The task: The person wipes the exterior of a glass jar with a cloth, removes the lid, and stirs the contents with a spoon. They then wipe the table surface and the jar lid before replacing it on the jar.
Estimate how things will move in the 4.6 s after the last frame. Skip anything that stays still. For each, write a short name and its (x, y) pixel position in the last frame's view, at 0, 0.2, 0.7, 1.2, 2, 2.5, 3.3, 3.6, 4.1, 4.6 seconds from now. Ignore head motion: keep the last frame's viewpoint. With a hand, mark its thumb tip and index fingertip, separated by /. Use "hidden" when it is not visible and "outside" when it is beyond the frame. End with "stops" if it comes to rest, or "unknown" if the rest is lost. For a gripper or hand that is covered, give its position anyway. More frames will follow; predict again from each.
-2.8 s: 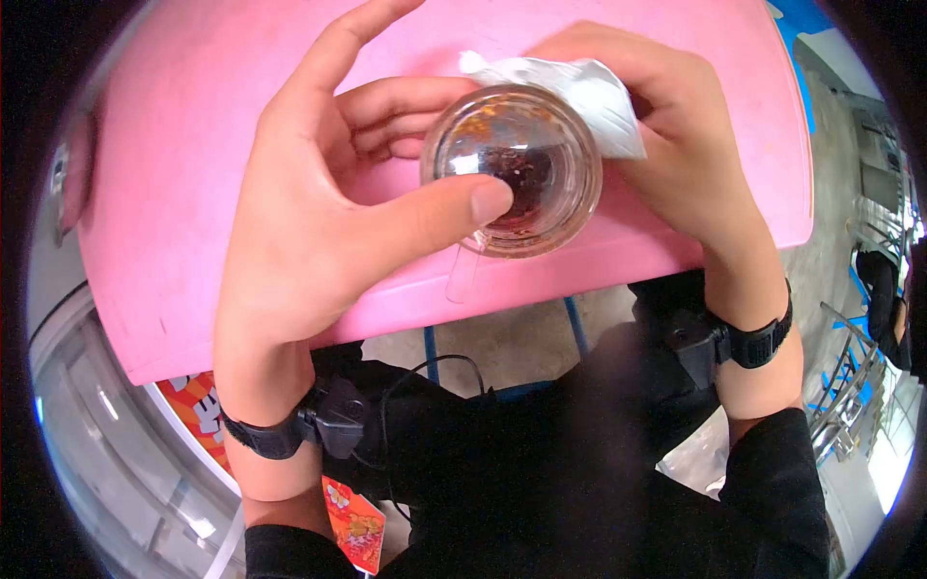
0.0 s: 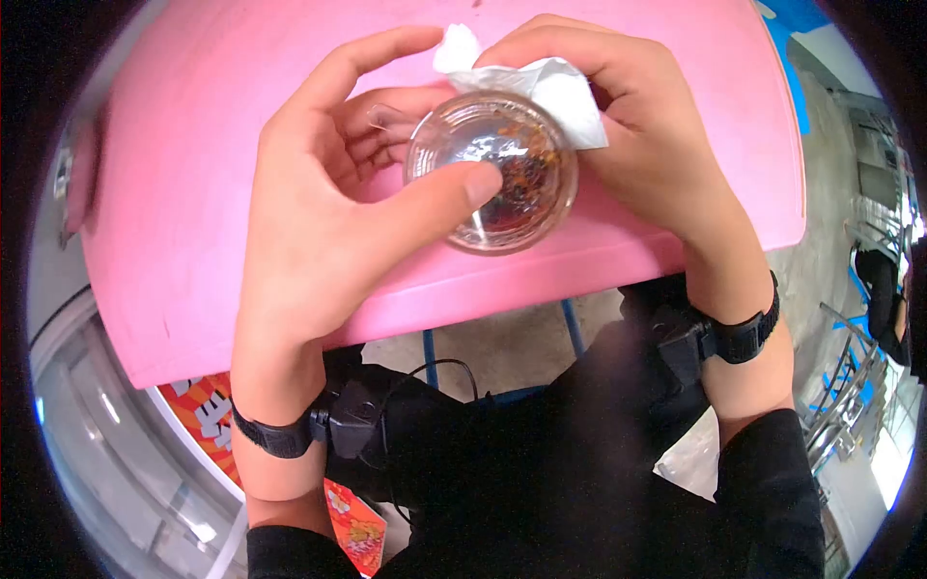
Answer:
glass jar of chili oil: (495, 177) (499, 179) (417, 117) stops
clear round jar lid: (490, 171) (481, 175) (408, 100) (407, 121) (235, 61) (230, 75) (300, 94) stops
white paper tissue: (543, 90) (581, 131) (573, 80) (556, 91) (456, 24) stops
small clear plastic spoon: (391, 122) (401, 94) (430, 28) (430, 28) (430, 28) (362, 81) (355, 68) (349, 74) (370, 67) (362, 89)
left hand: (486, 183)/(440, 38) (465, 148)/(417, 31) (388, 113)/(334, 73) (403, 190)/(352, 170) (154, 115)/(226, 47) (155, 113)/(220, 48) (234, 97)/(254, 78) (217, 129)/(214, 70) (400, 171)/(246, 44) (406, 150)/(263, 18)
right hand: (509, 119)/(492, 77) (552, 152)/(533, 108) (571, 98)/(543, 71) (583, 95)/(561, 85) (458, 37)/(441, 15) (415, 68)/(400, 37) (431, 70)/(397, 46) (450, 74)/(394, 51) (456, 97)/(408, 67) (439, 134)/(397, 102)

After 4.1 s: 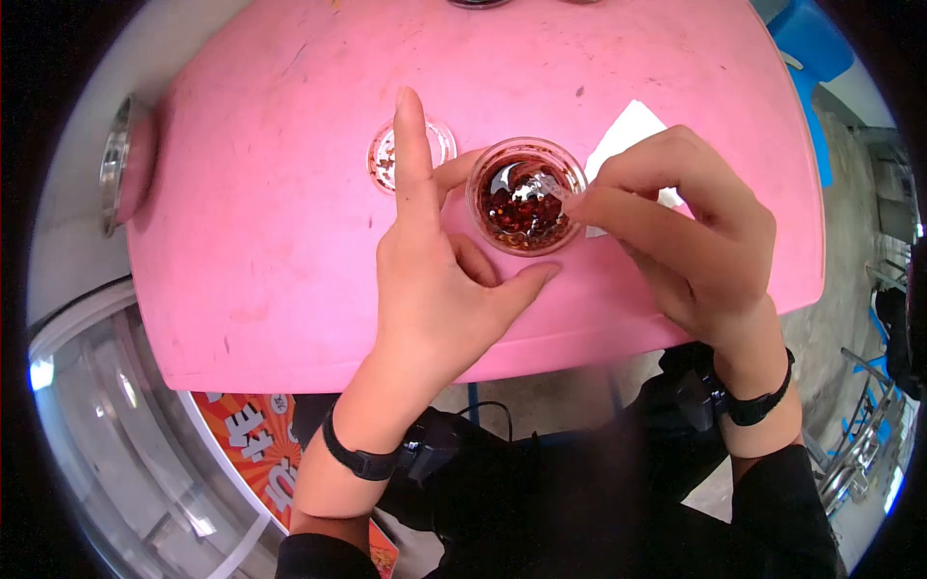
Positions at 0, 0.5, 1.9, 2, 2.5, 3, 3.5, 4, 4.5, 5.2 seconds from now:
glass jar of chili oil: (526, 197) (535, 201) (544, 196) stops
small clear plastic spoon: (558, 193) (551, 214) (578, 220) (554, 241) (526, 239) (540, 221) (537, 228) (518, 222) (581, 212) (526, 198)
left hand: (532, 266)/(391, 100) (537, 246)/(423, 80) (536, 238)/(441, 81) (533, 240)/(441, 81) (534, 241)/(440, 78) (534, 246)/(447, 81) (537, 241)/(451, 80) (535, 243)/(455, 79) stops
right hand: (610, 226)/(588, 200) (595, 259)/(577, 234) (648, 213)/(640, 202) (621, 241)/(609, 227) (591, 292)/(570, 267) (598, 276)/(581, 250) (595, 262)/(588, 232) (577, 237)/(566, 217) (644, 235)/(646, 209) (589, 253)/(571, 218)

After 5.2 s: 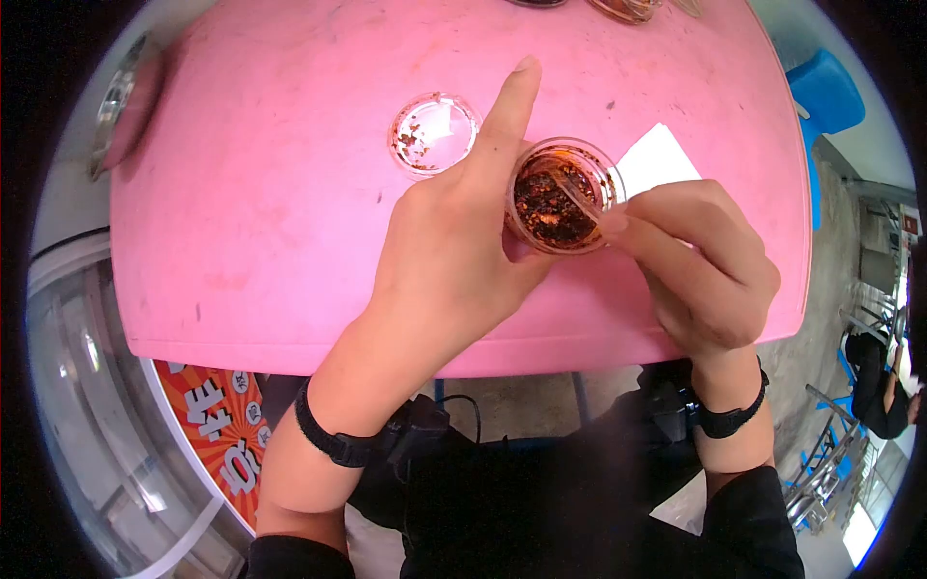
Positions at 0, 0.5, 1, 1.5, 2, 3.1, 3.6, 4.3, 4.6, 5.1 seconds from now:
glass jar of chili oil: (563, 197) (567, 199) (572, 196) (567, 196) (569, 197) (534, 162) (541, 169) (558, 181) stops
small clear plastic spoon: (579, 198) (596, 198) (610, 208) (585, 210) (608, 202) hidden hidden (586, 171) (572, 167) (573, 200)
left hand: (557, 243)/(522, 64) (567, 240)/(527, 66) (565, 242)/(533, 66) (564, 245)/(535, 65) (563, 243)/(531, 64) (569, 220)/(506, 50) (568, 220)/(513, 57) (565, 224)/(523, 50) stops
right hand: (622, 260)/(618, 224) (653, 231)/(647, 205) (665, 211)/(663, 196) (619, 238)/(626, 212) (635, 241)/(635, 212) (637, 235)/(639, 199) (637, 223)/(633, 201) (623, 204)/(619, 164) (623, 214)/(613, 179) (625, 225)/(614, 189)

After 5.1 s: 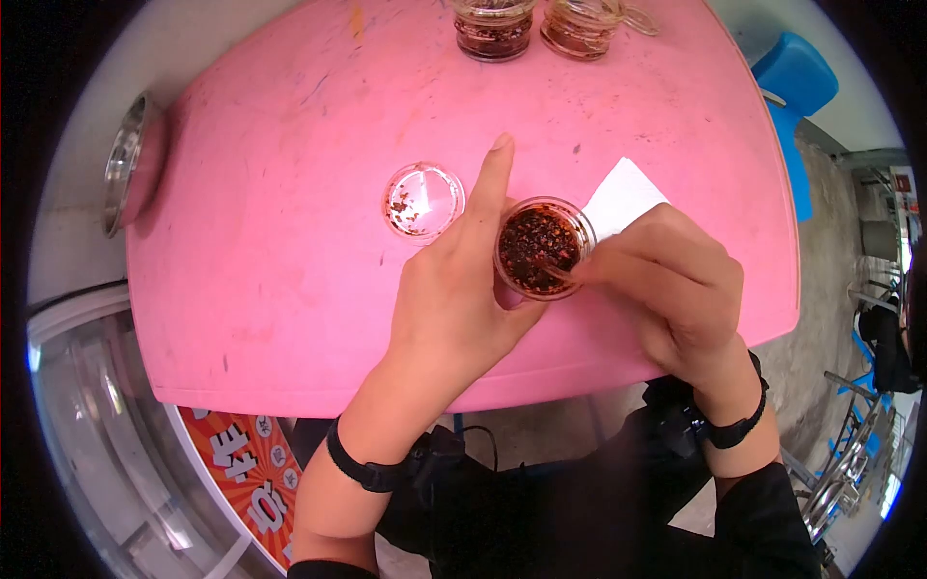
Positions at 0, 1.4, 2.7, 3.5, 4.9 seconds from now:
glass jar of chili oil: (542, 250) (501, 205) (497, 214) (497, 219) (552, 220)
left hand: (552, 287)/(498, 136) (576, 275)/(488, 123) (554, 267)/(484, 114) (554, 271)/(492, 116) (451, 229)/(364, 101)
right hand: (606, 285)/(590, 261) (605, 289)/(608, 272) (599, 275)/(606, 264) (595, 254)/(609, 236) (659, 163)/(658, 106)

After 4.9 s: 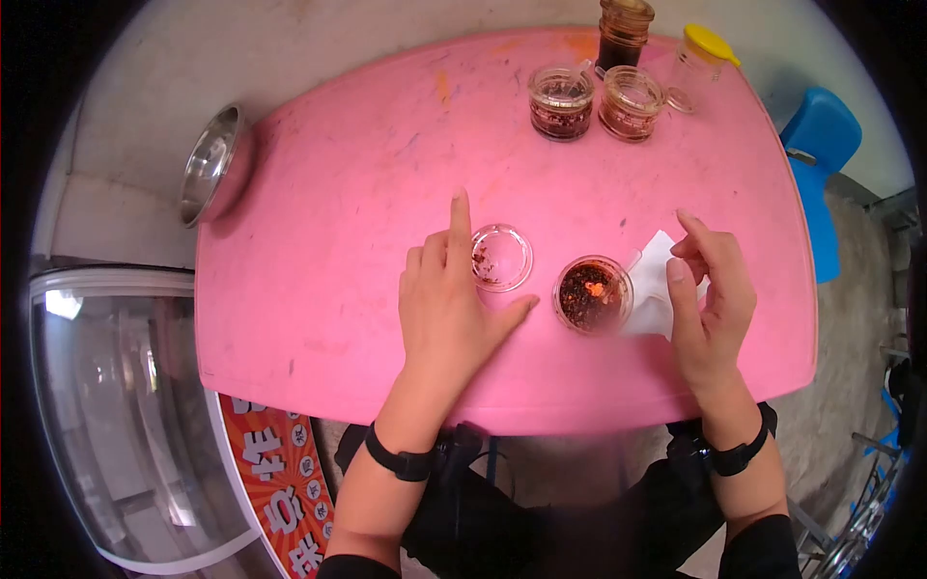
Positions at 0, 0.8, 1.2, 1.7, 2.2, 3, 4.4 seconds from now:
glass jar of chili oil: (592, 295) (592, 295) (592, 295) (592, 295) (592, 295) (587, 264) (465, 125)
clear round jar lid: (498, 258) (597, 308) (697, 324) (639, 307) (648, 304) (613, 262) (461, 105)
white paper tissue: (655, 285) (655, 285) (655, 285) (655, 285) (643, 300) hidden (668, 319)
left hand: (511, 298)/(453, 191) (568, 352)/(577, 159) (645, 349)/(741, 291) (586, 344)/(666, 359) (610, 334)/(663, 301) (590, 298)/(616, 265) (471, 141)/(473, 102)
right hand: (672, 262)/(674, 217) (740, 250)/(751, 202) (791, 273)/(808, 231) (751, 283)/(755, 251) (703, 285)/(697, 260) (736, 238)/(726, 228) (695, 363)/(688, 340)

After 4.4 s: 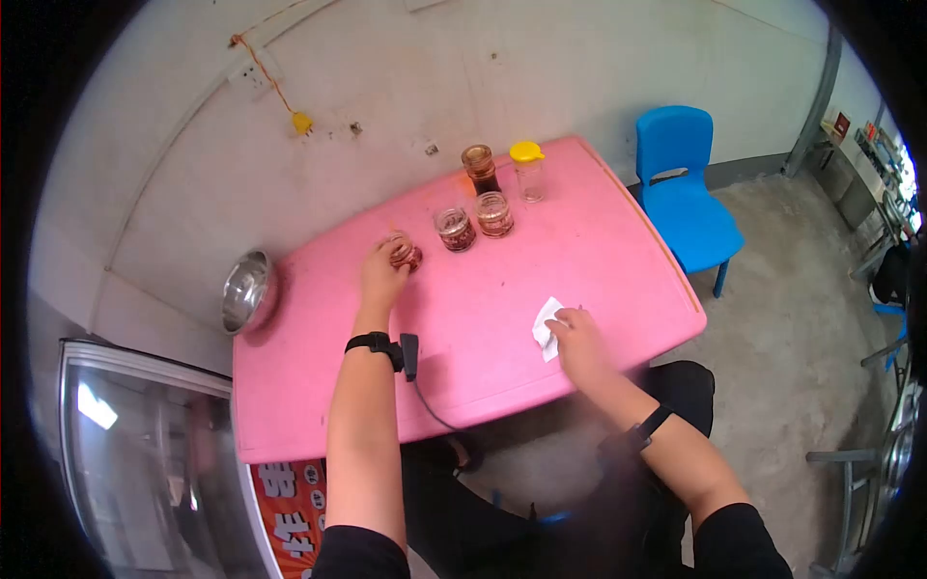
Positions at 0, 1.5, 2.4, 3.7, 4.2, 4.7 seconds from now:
white paper tissue: (547, 329) (554, 335) (451, 375) (354, 388) (349, 388) (410, 383)
left hand: (406, 261)/(402, 243) (559, 376)/(559, 349) (452, 410)/(454, 395) (357, 398)/(369, 398) (346, 398)/(345, 387) (421, 417)/(413, 398)
right hand: (560, 340)/(549, 328) (689, 324)/(694, 298) (685, 316)/(690, 294) (696, 305)/(705, 296) (693, 303)/(703, 295) (694, 306)/(698, 300)

